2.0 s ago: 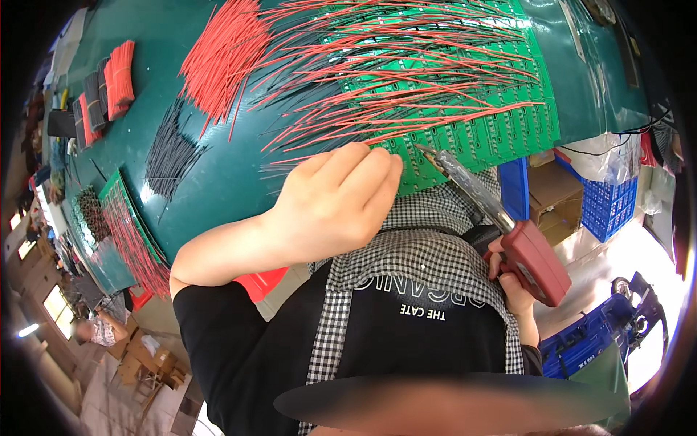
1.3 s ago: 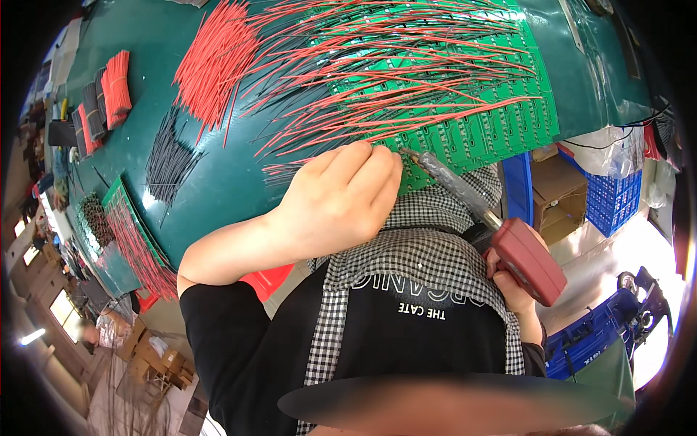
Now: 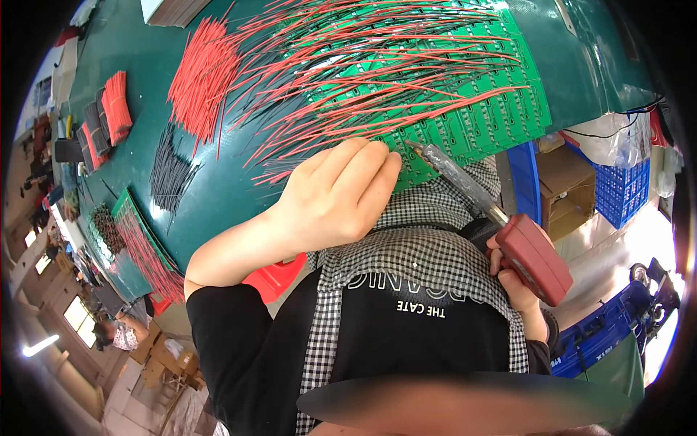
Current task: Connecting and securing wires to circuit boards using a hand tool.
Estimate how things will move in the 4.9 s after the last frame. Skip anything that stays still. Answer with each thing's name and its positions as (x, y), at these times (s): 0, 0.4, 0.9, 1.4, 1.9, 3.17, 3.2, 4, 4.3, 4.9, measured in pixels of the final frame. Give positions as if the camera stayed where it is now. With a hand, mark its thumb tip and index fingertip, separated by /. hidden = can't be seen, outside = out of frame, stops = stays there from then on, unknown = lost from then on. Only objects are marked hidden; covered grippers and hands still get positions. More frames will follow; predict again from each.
red soldering gun: (517, 239) (516, 238) (512, 239) (526, 239) (520, 241) (529, 242) (529, 242) (532, 240) (545, 235) (537, 237)
small bunch of black wires: (290, 165) (295, 146) (295, 144) (290, 155) hidden hidden hidden hidden hidden hidden
left hand: (369, 184)/(390, 152) (368, 179)/(389, 152) (367, 178)/(391, 153) (374, 182)/(399, 151) (377, 178)/(405, 146) (397, 165)/(421, 137) (398, 164)/(421, 137) (399, 167)/(422, 139) (413, 162)/(438, 134) (417, 158)/(444, 129)
right hand: (487, 269)/(498, 236) (485, 271)/(500, 233) (485, 275)/(508, 221) (491, 261)/(499, 239) (492, 261)/(502, 240) (496, 260)/(509, 240) (495, 261)/(508, 240) (498, 258)/(510, 236) (521, 271)/(522, 223) (505, 252)/(516, 233)

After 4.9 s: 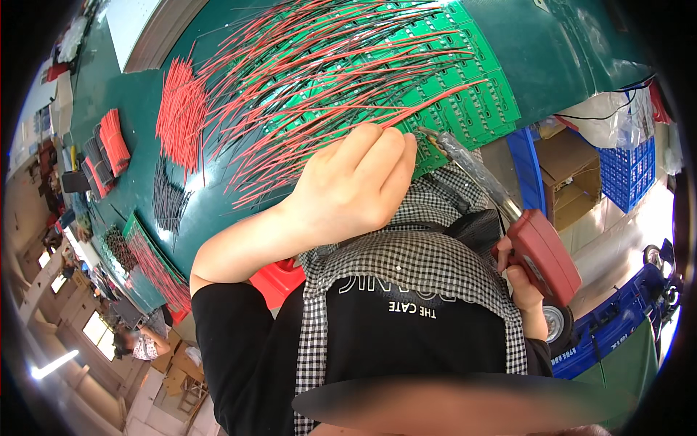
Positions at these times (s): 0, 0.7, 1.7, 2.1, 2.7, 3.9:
red soldering gun: (528, 234) (534, 230) (551, 216) (548, 233) (537, 231) (544, 231)
left hand: (383, 169)/(405, 138) (383, 160)/(405, 130) (397, 156)/(411, 132) (401, 155)/(420, 129) (402, 154)/(420, 129) (418, 148)/(437, 121)
right hand: (495, 252)/(504, 231) (500, 266)/(516, 220) (521, 251)/(531, 205) (509, 270)/(524, 223) (502, 257)/(518, 225) (514, 257)/(526, 223)

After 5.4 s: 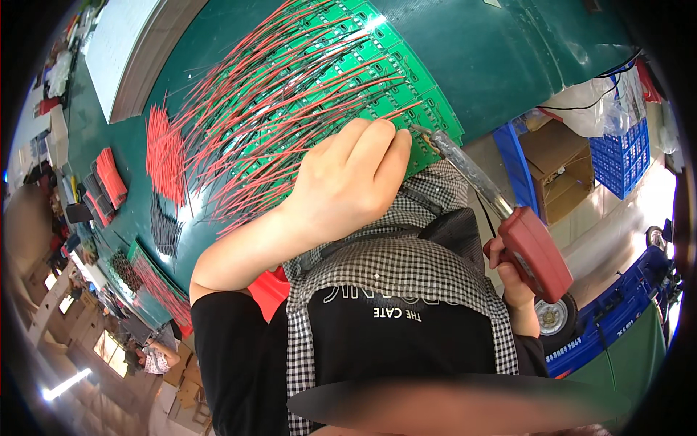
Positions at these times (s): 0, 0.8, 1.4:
red soldering gun: (519, 232) (527, 229) (537, 227)
left hand: (384, 152)/(402, 130) (384, 159)/(398, 127) (347, 158)/(354, 144)
right hand: (488, 262)/(512, 213) (499, 270)/(509, 209) (508, 267)/(522, 213)

